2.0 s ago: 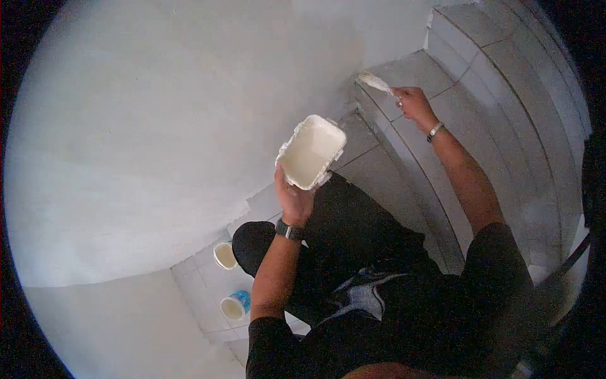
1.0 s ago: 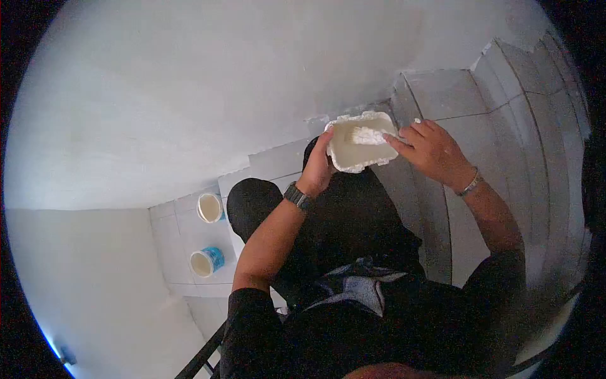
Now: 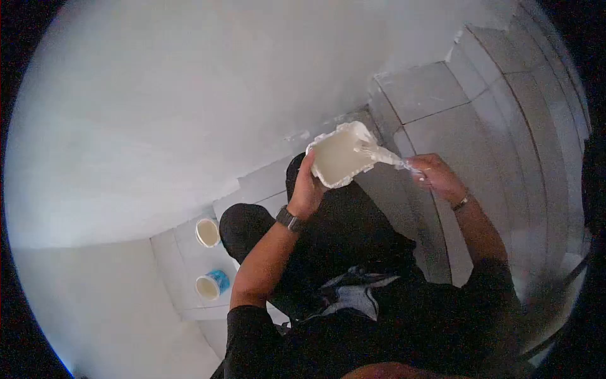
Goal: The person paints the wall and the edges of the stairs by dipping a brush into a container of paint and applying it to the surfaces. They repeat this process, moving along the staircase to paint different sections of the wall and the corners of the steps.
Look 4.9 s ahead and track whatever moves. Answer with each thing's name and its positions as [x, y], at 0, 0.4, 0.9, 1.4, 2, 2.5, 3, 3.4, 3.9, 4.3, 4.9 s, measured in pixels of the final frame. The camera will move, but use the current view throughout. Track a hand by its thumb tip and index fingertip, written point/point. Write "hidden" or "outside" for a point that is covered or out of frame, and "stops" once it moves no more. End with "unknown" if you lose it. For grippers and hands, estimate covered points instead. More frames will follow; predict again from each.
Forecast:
paint-covered paintbrush: [387, 157] [424, 112] [412, 78] [406, 88] [412, 84] [421, 71] [431, 51] [413, 55] [402, 77] [404, 85] [389, 125]
left hand: [311, 150]/[331, 146] [310, 150]/[333, 142] [306, 148]/[330, 140] [305, 149]/[328, 141] [301, 148]/[324, 140] [304, 147]/[327, 139] [303, 147]/[325, 140] [301, 146]/[321, 139] [302, 144]/[326, 136] stops
right hand: [410, 161]/[403, 169] [441, 128]/[435, 134] [420, 86]/[415, 88] [416, 95]/[412, 101] [422, 91]/[418, 100] [435, 81]/[430, 84] [444, 70]/[437, 72] [419, 67]/[416, 69] [409, 80]/[408, 86] [414, 90]/[412, 97] [412, 134]/[406, 120]

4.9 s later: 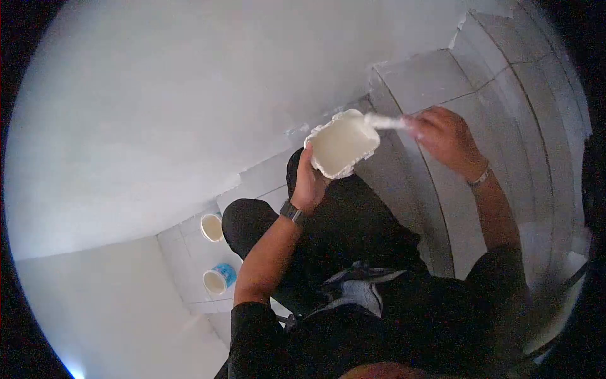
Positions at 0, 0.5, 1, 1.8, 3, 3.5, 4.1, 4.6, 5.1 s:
paint-covered paintbrush: [392, 123] [361, 139] [373, 132] [413, 103] [417, 69] [433, 66] [435, 60] [448, 48] hidden
right hand: [415, 132]/[408, 118] [391, 144]/[369, 135] [396, 137]/[389, 126] [431, 118]/[426, 118] [425, 74]/[423, 78] [442, 71]/[440, 79] [447, 67]/[445, 72] [456, 78]/[453, 66] [449, 65]/[442, 50]

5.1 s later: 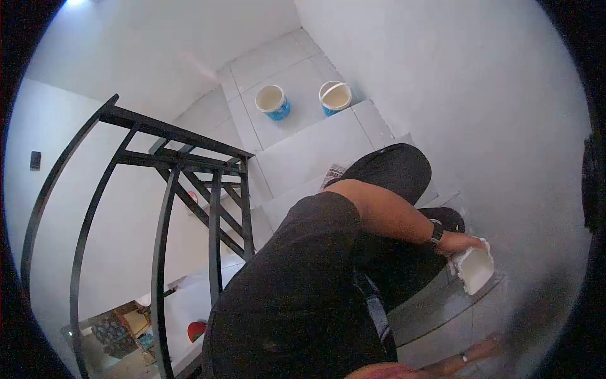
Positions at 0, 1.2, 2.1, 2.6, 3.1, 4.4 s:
paint-covered paintbrush: hidden [487, 311] [480, 296] [478, 297] [466, 306] [494, 327]
right hand: [491, 336]/[502, 331] [475, 316]/[479, 315] [477, 316]/[484, 304] [476, 313]/[480, 309] [463, 320]/[459, 315] [489, 331]/[486, 330]

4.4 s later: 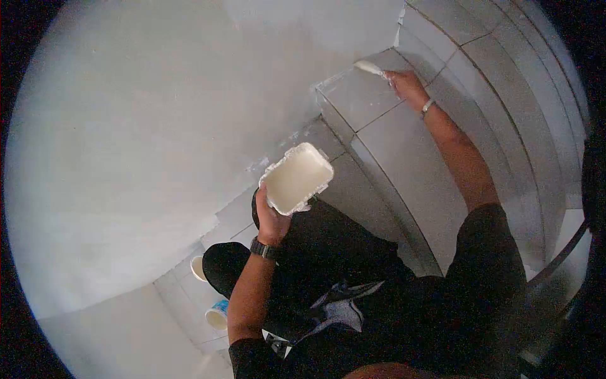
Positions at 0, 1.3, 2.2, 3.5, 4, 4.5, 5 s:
paint-covered paintbrush: [377, 71] [381, 44] [340, 143] [324, 187] [330, 165] [309, 172] [313, 164]
right hand: [383, 77]/[383, 80] [397, 51]/[389, 61] [375, 148]/[370, 138] [348, 199]/[346, 185] [357, 173]/[354, 164] [337, 171]/[320, 165] [341, 164]/[328, 158]

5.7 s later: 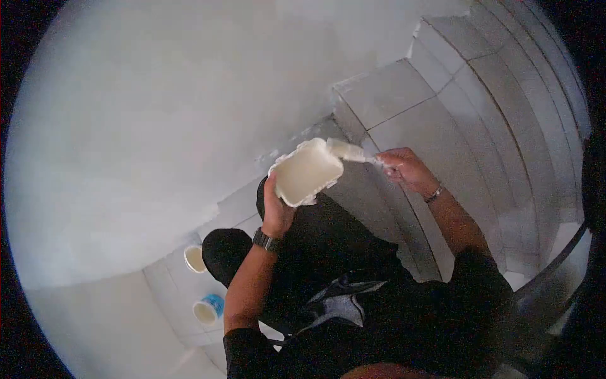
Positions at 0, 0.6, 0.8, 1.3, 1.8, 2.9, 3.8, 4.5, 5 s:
paint-covered paintbrush: [361, 155] [407, 77] [408, 66] [402, 73] [414, 78] [413, 77] [415, 64] [360, 120] [322, 164]
right hand: [383, 158]/[377, 162] [418, 82]/[415, 87] [417, 71]/[415, 78] [409, 77]/[406, 81] [422, 81]/[418, 86] [422, 81]/[421, 86] [430, 72]/[427, 80] [387, 121]/[386, 115] [351, 165]/[338, 159]

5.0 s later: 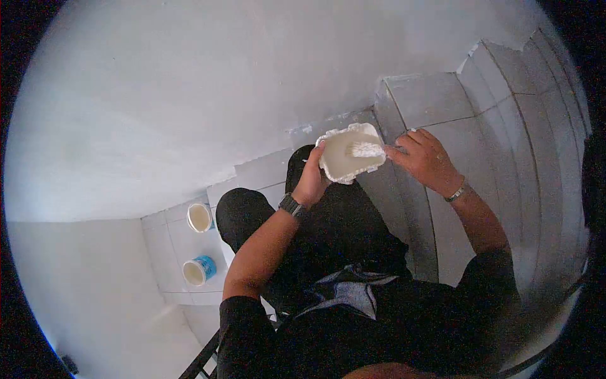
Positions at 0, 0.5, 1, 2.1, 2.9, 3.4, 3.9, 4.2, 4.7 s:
paint-covered paintbrush: [375, 150] [386, 148] [404, 144] [465, 88] [467, 83] [467, 88] [463, 90] [459, 78] [463, 76]
right hand: [401, 158]/[391, 149] [408, 150]/[408, 151] [424, 150]/[419, 156] [472, 96]/[469, 102] [470, 88]/[470, 96] [473, 92]/[471, 101] [471, 99]/[468, 110] [466, 87]/[463, 93] [471, 85]/[467, 88]

